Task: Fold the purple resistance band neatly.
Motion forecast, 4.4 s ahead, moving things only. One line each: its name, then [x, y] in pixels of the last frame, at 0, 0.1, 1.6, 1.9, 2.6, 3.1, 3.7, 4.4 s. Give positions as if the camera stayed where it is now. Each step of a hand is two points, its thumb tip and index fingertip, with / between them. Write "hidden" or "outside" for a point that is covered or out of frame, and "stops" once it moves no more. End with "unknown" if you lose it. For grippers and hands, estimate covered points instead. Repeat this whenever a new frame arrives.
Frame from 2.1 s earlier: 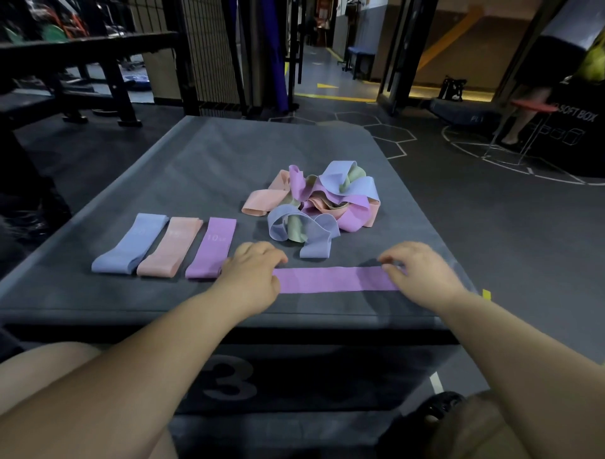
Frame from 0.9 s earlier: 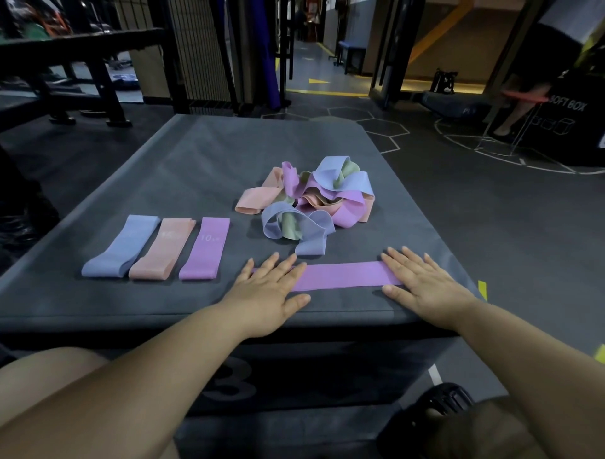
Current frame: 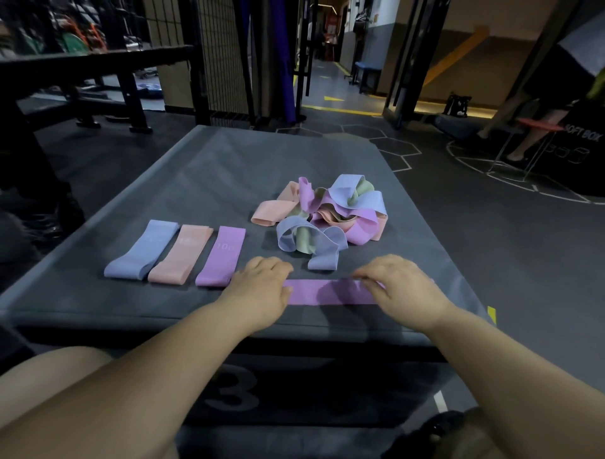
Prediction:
purple resistance band: [338, 292] [336, 292] [295, 271] [310, 274] [360, 286] [359, 291] [361, 292] [358, 283]
left hand: [290, 282]/[292, 261] [280, 286]/[280, 270] [310, 299]/[292, 249] [308, 295]/[298, 251] [334, 303]/[322, 266] [329, 305]/[321, 267] [323, 284]/[310, 270] [316, 279]/[314, 275]
right hand: [366, 281]/[351, 281] [355, 281]/[335, 277] [291, 261]/[289, 264] [319, 256]/[320, 256] [399, 278]/[402, 280] [398, 291]/[404, 289] [396, 282]/[405, 289] [395, 281]/[394, 271]

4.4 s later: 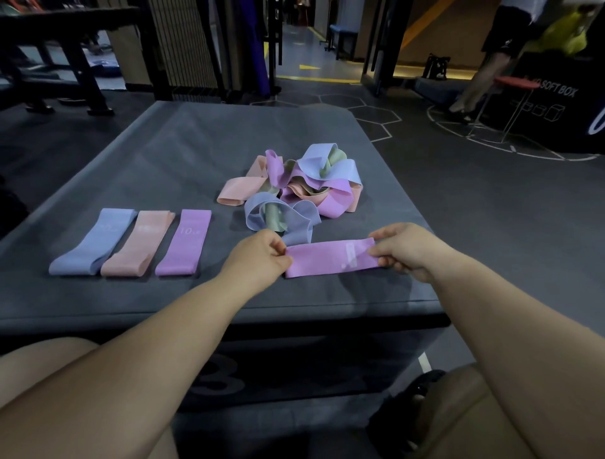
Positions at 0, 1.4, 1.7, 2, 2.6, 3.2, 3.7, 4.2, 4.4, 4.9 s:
purple resistance band: [332, 257] [327, 262] [324, 263] [325, 263] [326, 262] [325, 263] [326, 260] [321, 247] [309, 244] [263, 240]
left hand: [287, 257]/[284, 253] [300, 271]/[309, 250] [298, 288]/[303, 253] [298, 289]/[302, 252] [298, 291]/[302, 253] [283, 256]/[278, 251] [285, 262]/[280, 256] [280, 262]/[289, 247] [268, 263]/[275, 263] [226, 271]/[229, 267]
right hand: [370, 252]/[369, 242] [347, 265]/[345, 236] [342, 275]/[353, 237] [342, 274]/[353, 237] [345, 271]/[356, 234] [368, 253]/[382, 267] [371, 250]/[375, 258] [364, 226]/[364, 225] [350, 217]/[349, 218] [296, 199]/[295, 201]

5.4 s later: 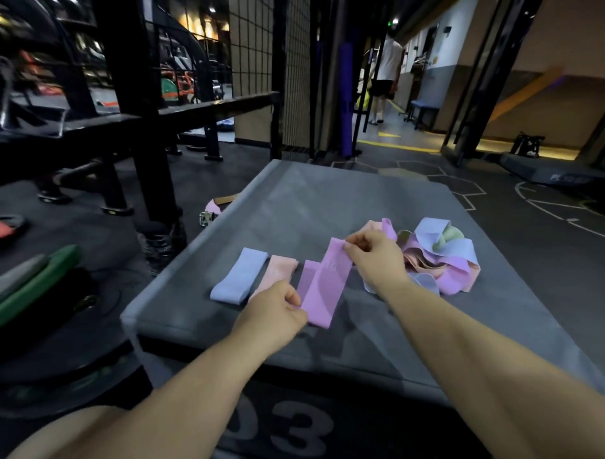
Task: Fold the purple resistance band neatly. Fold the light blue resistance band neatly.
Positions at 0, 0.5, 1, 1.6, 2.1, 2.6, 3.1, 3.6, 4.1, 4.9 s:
purple resistance band: [328, 282] [310, 286] [309, 289] [311, 288] [310, 289] [310, 289] [308, 295] [309, 292] [321, 288] [321, 288]
light blue resistance band: [424, 282] [424, 282] [424, 282] [424, 282] [424, 282] [424, 282] [424, 282] [424, 282] [424, 282] [446, 286]
left hand: [301, 312]/[296, 307] [289, 303]/[287, 300] [291, 296]/[288, 294] [291, 300]/[289, 302] [292, 305]/[295, 307] [293, 291]/[294, 291] [298, 302]/[298, 285] [299, 302]/[299, 290] [342, 295]/[337, 280] [391, 283]/[384, 269]
right hand: [349, 243]/[346, 242] [327, 255]/[320, 254] [327, 258]/[322, 256] [331, 259]/[325, 253] [327, 259]/[320, 256] [322, 261]/[316, 251] [308, 276]/[310, 258] [313, 267]/[313, 245] [415, 279]/[418, 276] [445, 288]/[448, 290]

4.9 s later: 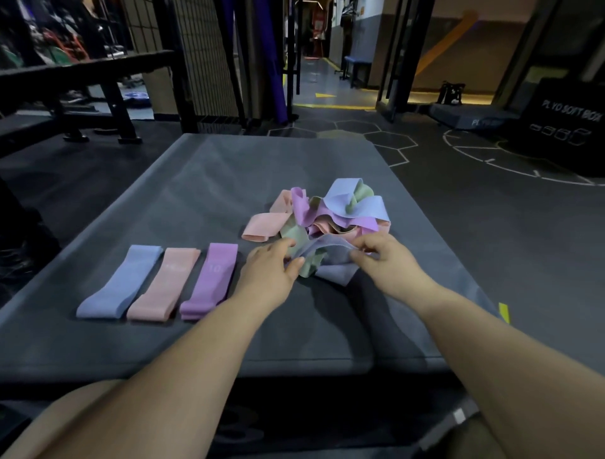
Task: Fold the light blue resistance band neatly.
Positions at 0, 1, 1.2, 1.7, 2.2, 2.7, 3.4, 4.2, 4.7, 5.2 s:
light blue resistance band: [328, 256] [360, 326] [360, 327] [364, 322] [370, 327] [372, 328] [372, 327] [357, 290] [352, 270] [351, 270]
left hand: [298, 256]/[293, 242] [298, 270]/[291, 280] [296, 272]/[292, 284] [305, 276]/[305, 277] [343, 304]/[326, 306] [369, 333]/[332, 331] [348, 326]/[347, 326] [293, 263]/[298, 250] [268, 261]/[281, 249] [277, 253]/[280, 262]
right hand: [350, 252]/[350, 255] [373, 284]/[371, 281] [371, 303]/[371, 293] [386, 293]/[377, 294] [375, 290]/[356, 289] [350, 279]/[342, 292] [372, 284]/[358, 282] [416, 271]/[403, 261] [438, 265]/[430, 255] [425, 255]/[425, 259]

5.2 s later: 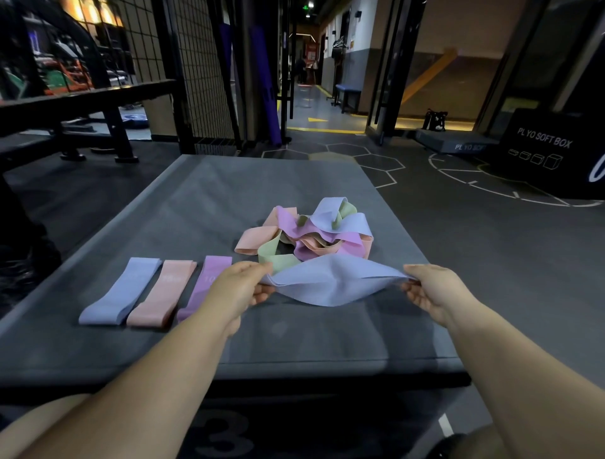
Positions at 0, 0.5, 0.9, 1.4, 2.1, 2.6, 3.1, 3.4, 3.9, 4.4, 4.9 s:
light blue resistance band: [336, 279] [341, 299] [347, 310] [339, 311] [335, 311] [340, 311] [335, 311] [331, 313] [348, 309] [361, 308] [301, 294]
left hand: [269, 264]/[271, 272] [267, 293]/[272, 283] [273, 304]/[280, 290] [288, 308]/[296, 291] [290, 321]/[297, 293] [291, 320]/[298, 292] [281, 302]/[281, 286] [276, 308]/[271, 299] [269, 299]/[278, 287] [270, 313]/[283, 286] [303, 319]/[290, 271]
right hand: [403, 267]/[403, 270] [412, 282]/[409, 276] [419, 290]/[417, 283] [352, 297]/[342, 285] [346, 313]/[337, 288] [376, 308]/[371, 282] [373, 297]/[369, 273] [337, 300]/[325, 294] [294, 307]/[292, 314] [303, 294]/[312, 305] [304, 279]/[296, 277]

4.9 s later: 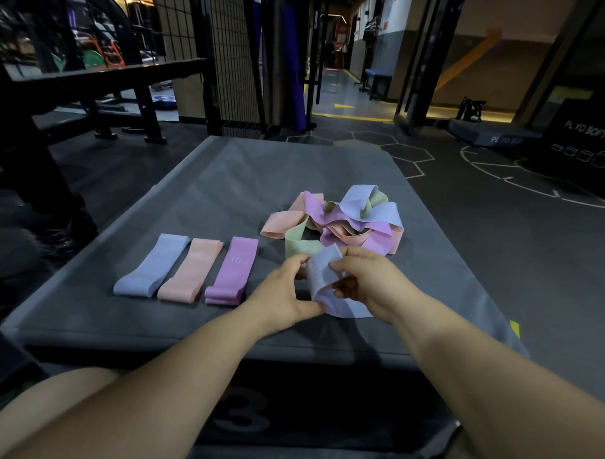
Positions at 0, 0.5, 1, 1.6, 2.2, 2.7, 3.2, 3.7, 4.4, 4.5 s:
light blue resistance band: [328, 281] [368, 290] [384, 298] [384, 301] [387, 301] [383, 302] [382, 302] [388, 301] [384, 298] [384, 292]
left hand: [330, 306]/[318, 257] [343, 309]/[335, 262] [353, 309]/[342, 266] [356, 309]/[351, 275] [362, 316]/[372, 289] [365, 323]/[372, 292] [366, 324]/[372, 291] [366, 324]/[372, 292] [349, 293]/[344, 286] [348, 291]/[342, 287]
right hand: [332, 266]/[324, 263] [394, 275]/[391, 276] [418, 291]/[421, 289] [424, 296]/[425, 294] [423, 292]/[415, 276] [403, 309]/[409, 279] [401, 311]/[408, 281] [427, 290]/[434, 300] [421, 290]/[425, 285] [423, 284]/[426, 280]

